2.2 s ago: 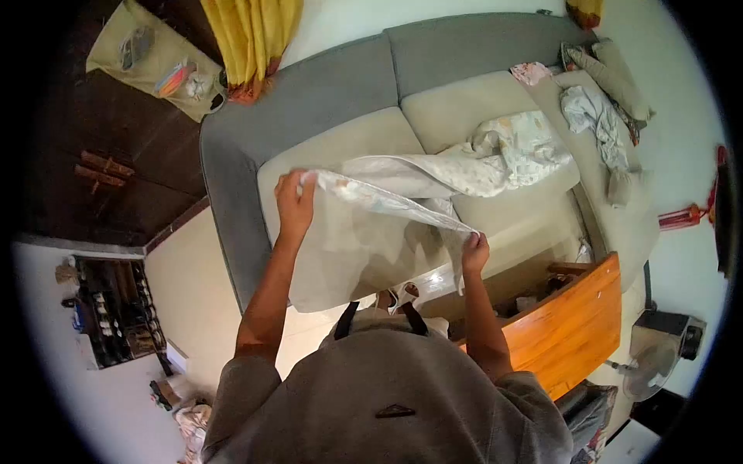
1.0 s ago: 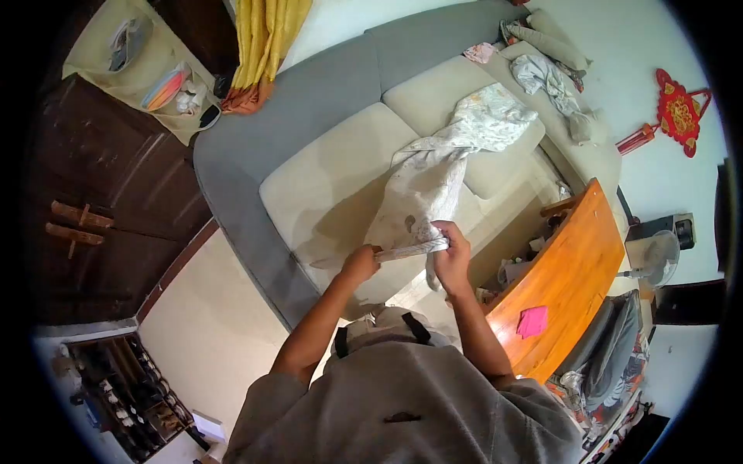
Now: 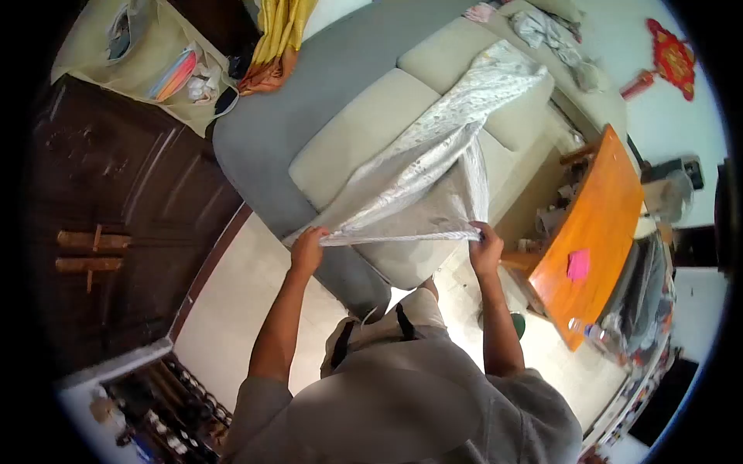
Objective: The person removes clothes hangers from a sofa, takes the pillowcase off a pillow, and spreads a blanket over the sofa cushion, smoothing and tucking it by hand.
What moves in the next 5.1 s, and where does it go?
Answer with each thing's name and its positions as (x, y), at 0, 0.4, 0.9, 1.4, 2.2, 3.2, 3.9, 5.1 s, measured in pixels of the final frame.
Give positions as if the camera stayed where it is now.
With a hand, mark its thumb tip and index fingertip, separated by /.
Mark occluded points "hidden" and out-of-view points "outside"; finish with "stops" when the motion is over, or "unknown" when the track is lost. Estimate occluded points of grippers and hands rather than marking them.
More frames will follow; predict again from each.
white floral blanket: (432, 157) (451, 172) (474, 164) (441, 143) (429, 135) (391, 181) (385, 191) (385, 193)
left hand: (317, 243)/(325, 232) (349, 199)/(346, 195) (328, 196)/(334, 185) (323, 198)/(322, 189) (324, 140)/(328, 136) (316, 189)/(320, 188) (330, 210)/(337, 208) (303, 179)/(308, 175)
right hand: (473, 238)/(472, 224) (499, 307)/(506, 296) (485, 290)/(491, 283) (441, 266)/(447, 264) (439, 236)/(448, 232) (400, 265)/(405, 257) (371, 246)/(373, 240) (392, 268)/(394, 262)

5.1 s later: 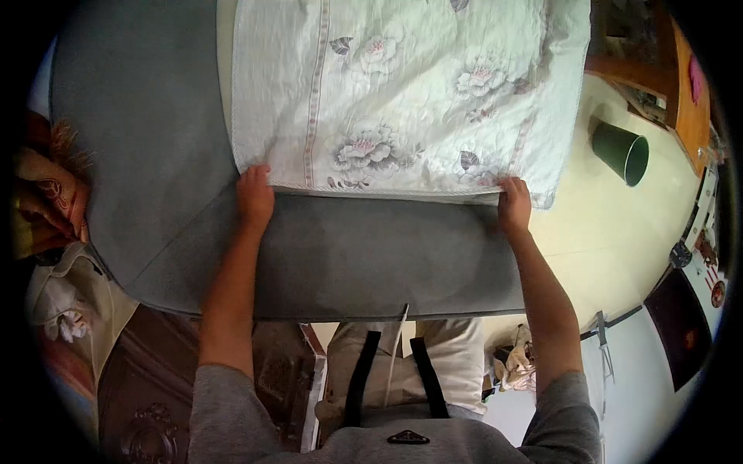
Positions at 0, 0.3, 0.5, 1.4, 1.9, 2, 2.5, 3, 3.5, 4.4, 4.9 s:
white floral blanket: (406, 81) (398, 79) (407, 70) (405, 78) (411, 73) (412, 69) (417, 55) (431, 58) (452, 51) (462, 47) (399, 52)
left hand: (266, 181)/(266, 169) (261, 184)/(266, 178) (255, 178)/(261, 175) (378, 194)/(374, 182) (387, 181)/(372, 171) (388, 172)/(370, 164) (452, 197)/(442, 176) (471, 181)/(448, 170) (476, 171)/(478, 156) (498, 146)/(501, 101) (316, 122)/(301, 123)
right hand: (504, 194)/(502, 183) (512, 204)/(509, 196) (507, 203)/(501, 196) (437, 192)/(430, 180) (465, 187)/(466, 184) (461, 178)/(464, 176) (490, 184)/(495, 181) (502, 183)/(507, 180) (562, 178)/(566, 176) (565, 158)/(563, 170) (551, 161)/(558, 147)

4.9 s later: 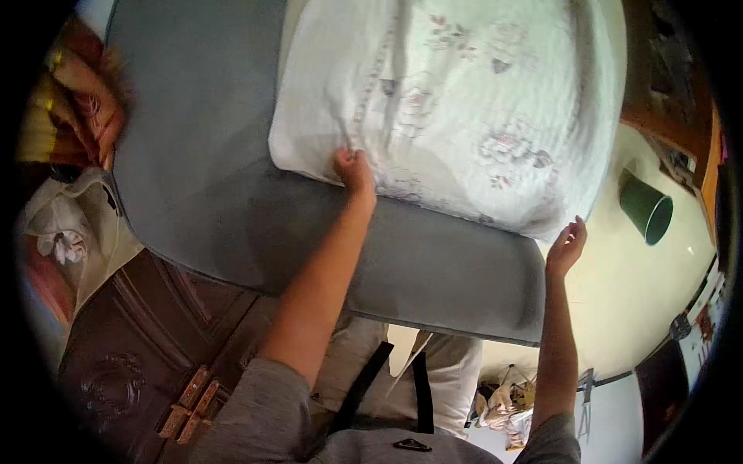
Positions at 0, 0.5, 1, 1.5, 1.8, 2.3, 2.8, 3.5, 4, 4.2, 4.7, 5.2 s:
white floral blanket: (450, 99) (410, 90) (422, 89) (428, 94) (431, 95) (429, 105) (438, 106) (454, 82) (438, 71) (443, 67) (457, 73) (455, 95)
left hand: (362, 150)/(347, 146) (287, 147)/(306, 156) (286, 153)/(297, 156) (299, 149)/(284, 146) (287, 149)/(285, 151) (282, 150)/(299, 150) (339, 170)/(365, 176) (353, 72)/(339, 51) (285, 49)/(285, 42) (409, 88)/(421, 68) (383, 62)/(389, 34) (290, 156)/(286, 134)
right hand: (568, 228)/(578, 216) (411, 181)/(412, 165) (438, 209)/(437, 196) (437, 221)/(434, 208) (434, 217)/(432, 206) (434, 215)/(434, 204) (429, 216)/(441, 212) (483, 125)/(492, 96) (496, 126)/(503, 97) (462, 111)/(463, 77) (544, 105)/(556, 82) (564, 183)/(582, 167)

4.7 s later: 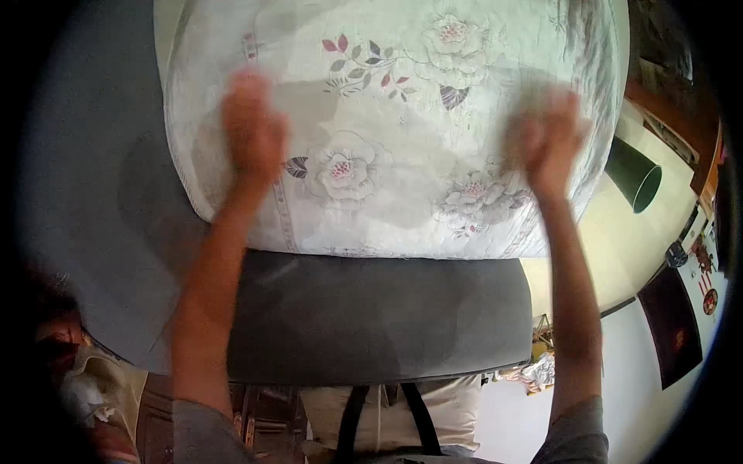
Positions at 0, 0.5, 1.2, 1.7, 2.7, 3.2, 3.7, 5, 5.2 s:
white floral blanket: (392, 110) (392, 116) (393, 136) (390, 152) (389, 138) (393, 127) (398, 113) stops
left hand: (280, 115)/(272, 77) (224, 237)/(211, 216) (252, 238)/(253, 216) (373, 283)/(385, 274) (366, 215)/(376, 187) (257, 223)/(236, 203) (420, 180)/(427, 146) (457, 239)/(463, 198) (457, 241)/(460, 201)
right hand: (528, 124)/(548, 92) (550, 206)/(573, 186) (537, 259)/(547, 236) (446, 279)/(427, 269) (406, 232)/(399, 208) (556, 223)/(581, 208) (540, 193)/(558, 166) (533, 176)/(556, 146) (502, 219)/(515, 189)

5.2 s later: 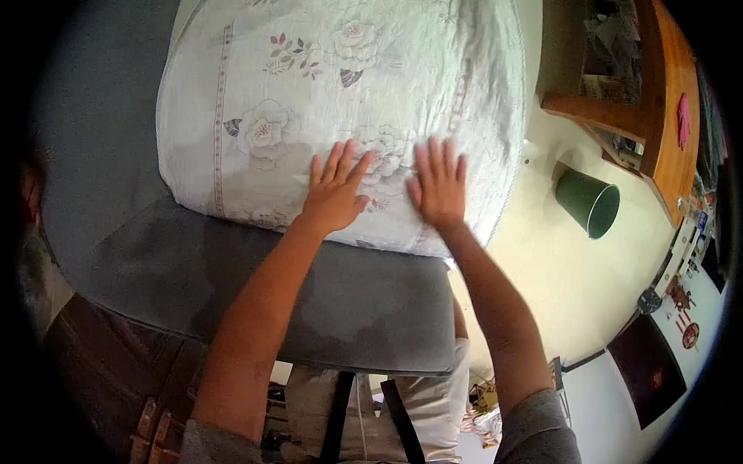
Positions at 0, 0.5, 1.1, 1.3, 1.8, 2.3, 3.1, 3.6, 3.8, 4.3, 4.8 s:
white floral blanket: (342, 114) (338, 58) stops
left hand: (366, 200)/(367, 155) (502, 229)/(497, 192) (680, 213)/(698, 153) unknown
right hand: (413, 181)/(423, 148) (524, 261)/(525, 237) (692, 191)/(693, 156) unknown

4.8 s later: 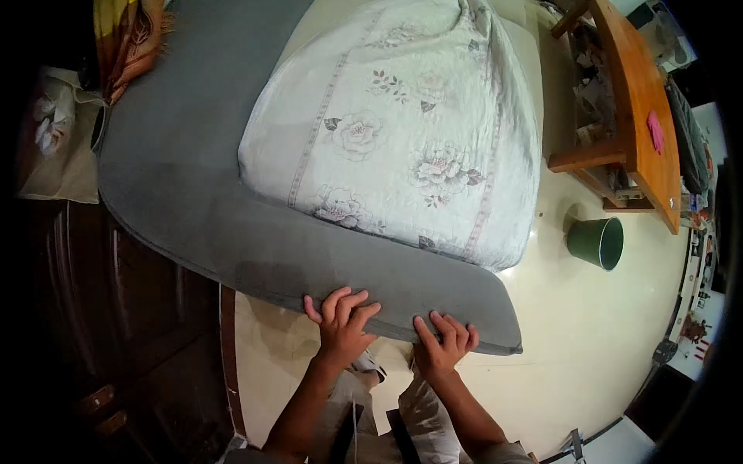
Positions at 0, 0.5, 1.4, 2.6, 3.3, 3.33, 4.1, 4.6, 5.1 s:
left hand: (369, 327)/(375, 310) (374, 328)/(386, 296) (391, 332)/(391, 303) (423, 311)/(423, 294) (609, 182)/(598, 131) (615, 181)/(605, 128) (652, 89)/(632, 38) (628, 25)/outside outside
right hand: (423, 331)/(418, 319) (416, 346)/(434, 312) (423, 341)/(440, 308) (439, 332)/(451, 294) (614, 179)/(613, 134) (620, 178)/(618, 133) (651, 71)/(633, 47) (628, 25)/(614, 7) outside

